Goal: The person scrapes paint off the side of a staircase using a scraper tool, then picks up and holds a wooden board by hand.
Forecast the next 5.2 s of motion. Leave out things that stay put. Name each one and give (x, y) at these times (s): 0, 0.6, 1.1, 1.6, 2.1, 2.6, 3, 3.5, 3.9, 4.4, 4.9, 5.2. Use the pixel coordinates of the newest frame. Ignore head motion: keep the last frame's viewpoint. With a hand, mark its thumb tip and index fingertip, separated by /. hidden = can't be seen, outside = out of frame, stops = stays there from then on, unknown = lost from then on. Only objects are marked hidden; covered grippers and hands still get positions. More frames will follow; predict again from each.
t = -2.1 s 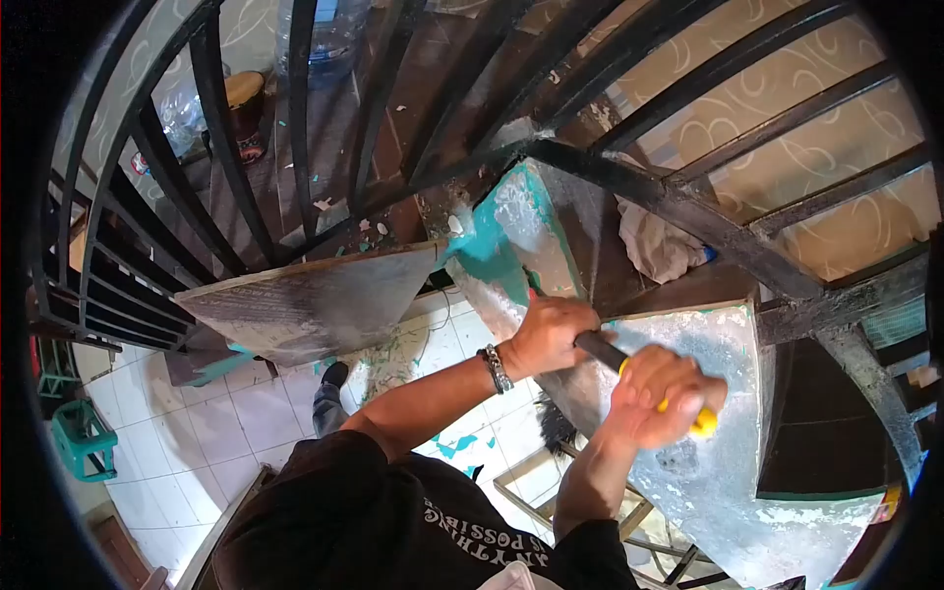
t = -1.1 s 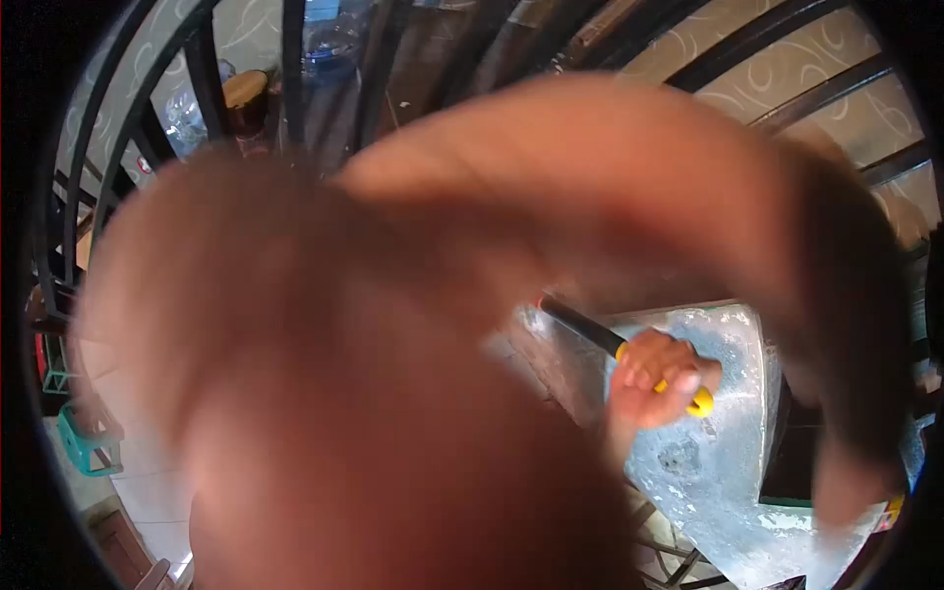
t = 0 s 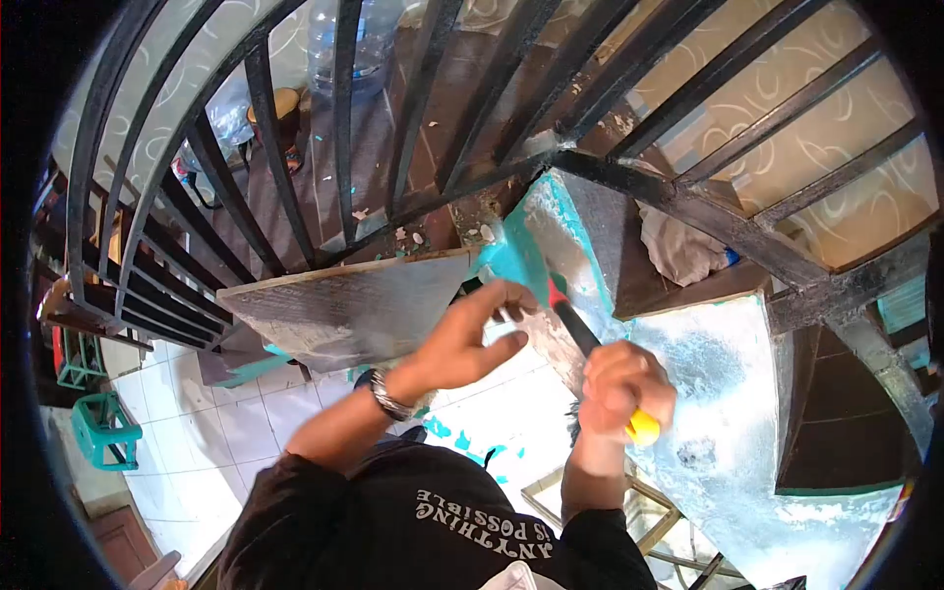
long paint scraper with red neck and black-and-yellow handle: (580, 332) (587, 347) (561, 310) (572, 304) (564, 290) (559, 277) (559, 269) (551, 258) (544, 253) (552, 256) (603, 336) (622, 320)
left hand: (522, 346)/(531, 306) (603, 353)/(578, 335) (578, 339)/(556, 317) (589, 336)/(563, 312) (582, 327)/(559, 307) (576, 305)/(552, 287) (573, 306)/(553, 288) (567, 298)/(544, 280) (564, 289)/(543, 274) (575, 288)/(550, 274) (611, 371)/(588, 351) (631, 363)/(605, 340)
right hand: (610, 379)/(610, 396) (662, 471)/(617, 423) (573, 385)/(557, 373) (605, 378)/(583, 366) (595, 359)/(569, 349) (600, 319)/(582, 317) (592, 305)/(574, 309) (578, 290)/(569, 302) (563, 274)/(552, 284) (580, 277)/(571, 290) (702, 405)/(656, 394) (751, 372)/(697, 375)

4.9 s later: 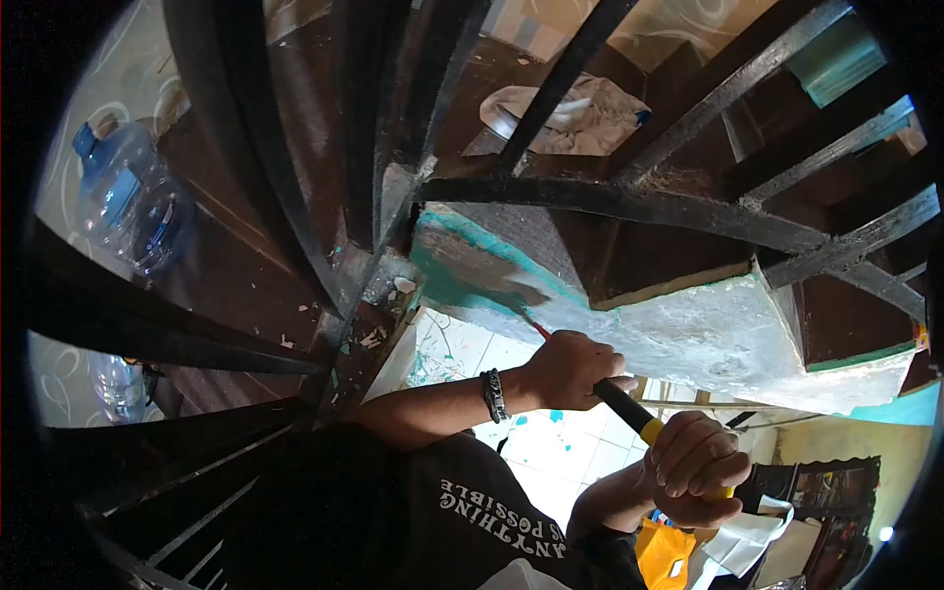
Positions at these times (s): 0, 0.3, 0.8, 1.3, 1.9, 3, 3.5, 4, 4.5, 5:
long paint scraper with red neck and black-and-yellow handle: (617, 400) (632, 392) (627, 363) (639, 388) (637, 381) (615, 366) (628, 363) (615, 355) (610, 370) (595, 374)
left hand: (629, 388)/(597, 379) (646, 383)/(610, 372) (642, 362)/(609, 354) (655, 381)/(614, 371) (652, 373)/(621, 364) (629, 358)/(600, 350) (640, 358)/(610, 350) (625, 354)/(596, 347) (624, 361)/(592, 352) (614, 360)/(579, 351)
right hand: (737, 511)/(699, 484) (770, 518)/(730, 489) (754, 421)/(733, 425) (763, 496)/(732, 485) (772, 465)/(739, 455) (744, 426)/(719, 421) (769, 424)/(738, 420) (750, 417)/(722, 411) (737, 469)/(710, 451) (704, 482)/(677, 455)

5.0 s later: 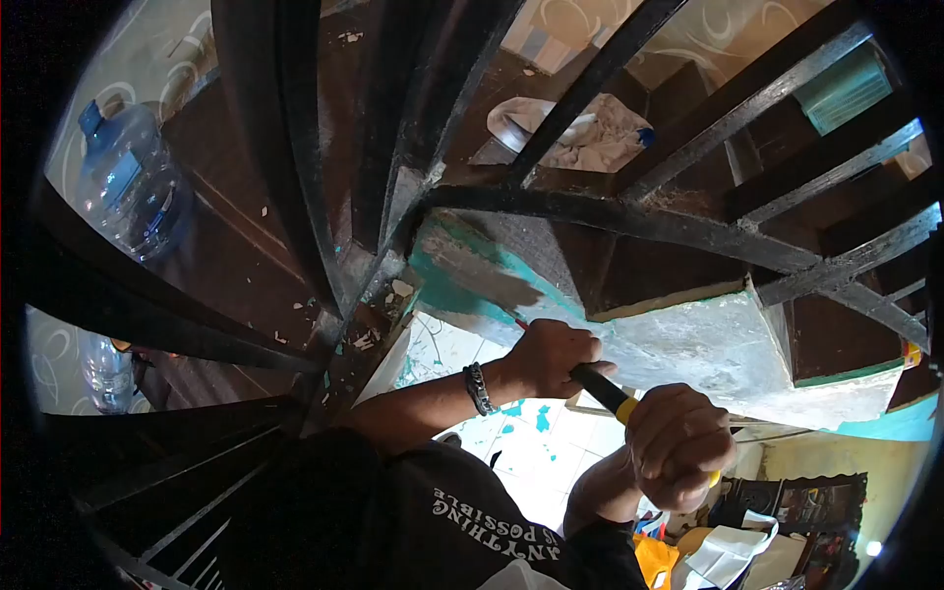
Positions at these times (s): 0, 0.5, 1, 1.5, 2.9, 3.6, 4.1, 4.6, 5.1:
long paint scraper with red neck and black-and-yellow handle: (593, 382) (588, 379) (565, 364) (533, 347) (559, 414) (525, 415) (514, 398) (515, 386) (522, 378)
left hand: (609, 370)/(575, 360) (601, 367)/(572, 356) (583, 356)/(553, 348) (553, 342)/(525, 336) (561, 400)/(538, 387) (518, 403)/(528, 396) (502, 352)/(506, 362) (498, 339)/(500, 351) (495, 328)/(503, 341)
right hand: (699, 484)/(673, 460) (704, 479)/(670, 454) (683, 453)/(652, 433) (634, 391)/(615, 391) (637, 503)/(620, 493) (539, 455)/(548, 436) (543, 451)/(548, 434) (540, 432)/(546, 416) (557, 429)/(565, 410)

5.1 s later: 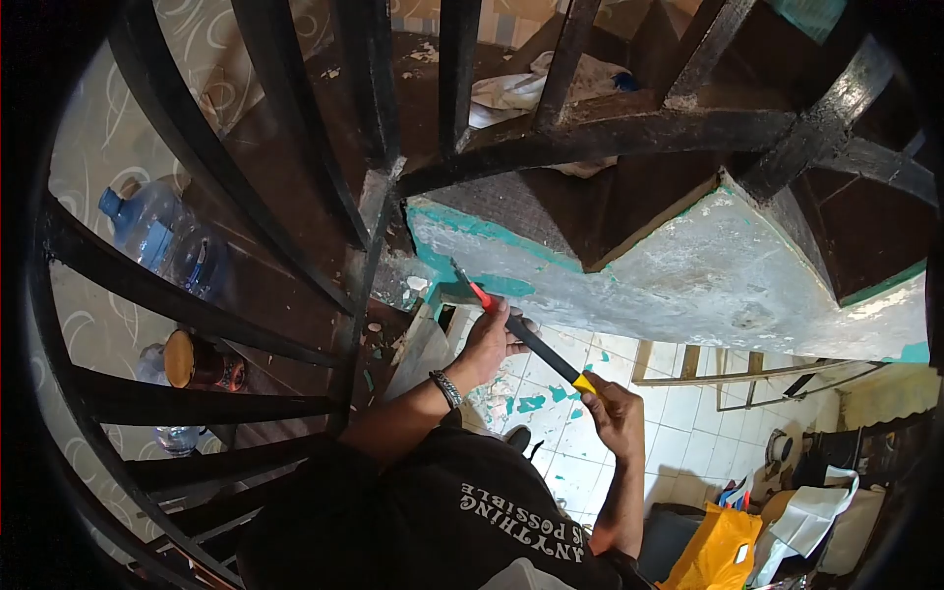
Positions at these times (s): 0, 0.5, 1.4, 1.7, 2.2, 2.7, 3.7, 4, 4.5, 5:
long paint scraper with red neck and black-and-yellow handle: (540, 348) (547, 349) (545, 342) (533, 339) (535, 340) (535, 345) (464, 316) (461, 310) (470, 308) (469, 319)
left hand: (504, 301)/(518, 314) (511, 305)/(525, 318) (510, 301)/(527, 315) (493, 296)/(514, 311) (492, 294)/(515, 307) (491, 290)/(518, 306) (453, 270)/(471, 286) (447, 269)/(465, 282) (462, 273)/(479, 284) (464, 277)/(477, 287)
right hand: (583, 396)/(592, 376) (593, 392)/(597, 377) (601, 389)/(604, 372) (585, 386)/(592, 369) (593, 393)/(595, 369) (582, 416)/(596, 381) (450, 390)/(460, 382) (452, 356)/(463, 362) (472, 353)/(481, 359) (461, 395)/(470, 396)

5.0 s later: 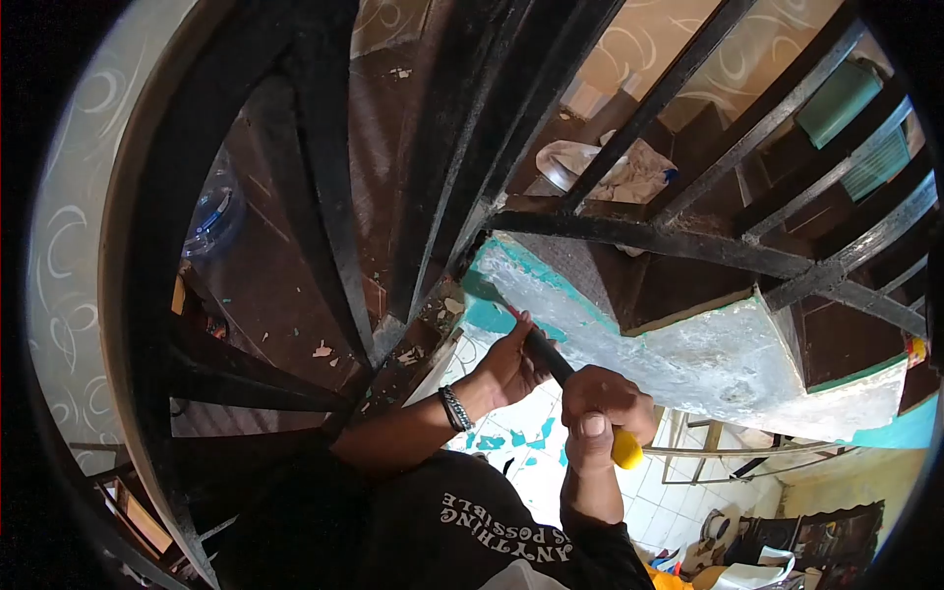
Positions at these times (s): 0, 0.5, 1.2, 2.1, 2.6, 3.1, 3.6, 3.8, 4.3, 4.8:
long paint scraper with red neck and black-and-yellow handle: (547, 354) (561, 363) (559, 345) (542, 339) (537, 345) (602, 390) (616, 383) (603, 367) (555, 354) (552, 352)
left hand: (520, 315)/(531, 326) (532, 315)/(548, 335) (525, 309)/(541, 331) (504, 305)/(521, 323) (502, 312)/(520, 334) (469, 302)/(456, 288) (508, 389)/(508, 377) (571, 378)/(574, 355) (576, 340)/(550, 343) (570, 339)/(543, 339)
right hand: (591, 411)/(587, 413) (630, 428)/(621, 421) (625, 366)/(617, 376) (601, 354)/(598, 364) (585, 359)/(582, 366) (675, 438)/(665, 428) (697, 438)/(686, 424) (672, 419)/(659, 408) (603, 406)/(598, 395) (594, 407)/(591, 399)

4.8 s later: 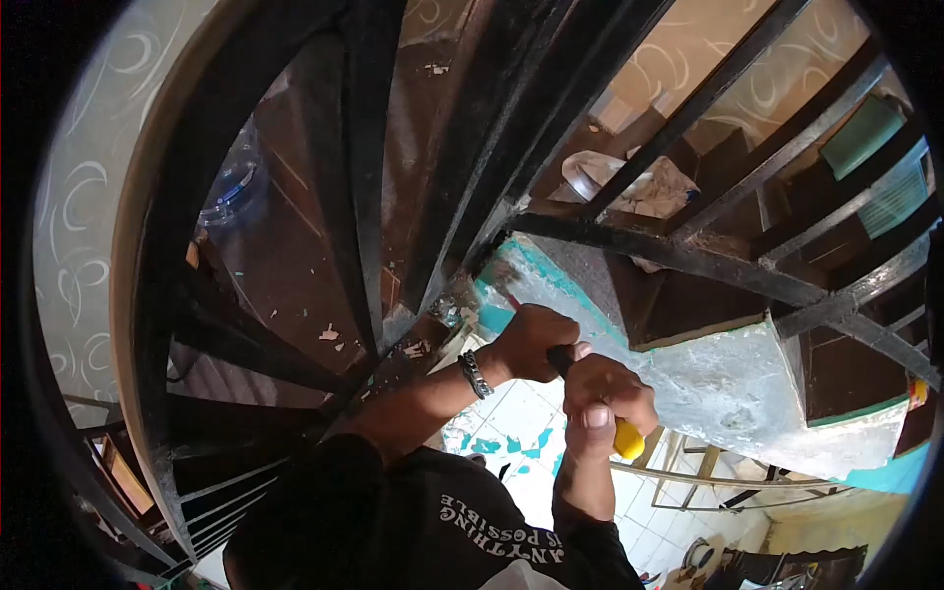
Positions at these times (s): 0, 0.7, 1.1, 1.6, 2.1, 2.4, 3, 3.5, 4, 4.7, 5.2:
long paint scraper with red neck and black-and-yellow handle: (561, 357) (539, 335) (541, 337) (530, 325) (537, 331) (620, 422) (609, 486) (616, 485) (619, 478) (651, 454) (562, 417)
left hand: (579, 347)/(552, 344) (550, 339)/(542, 331) (553, 338)/(538, 330) (541, 332)/(528, 324) (544, 337)/(535, 328) (474, 320)/(460, 289) (491, 332)/(464, 280) (503, 354)/(484, 301) (521, 354)/(508, 298) (535, 353)/(510, 309) (531, 354)/(550, 363)
right hand: (598, 413)/(595, 406) (579, 348)/(574, 359) (577, 346)/(577, 353) (563, 321)/(563, 329) (571, 336)/(572, 345) (682, 477)/(675, 470) (655, 517)/(648, 516) (662, 511)/(656, 513) (678, 519)/(671, 516) (727, 539)/(716, 525) (613, 508)/(615, 473)

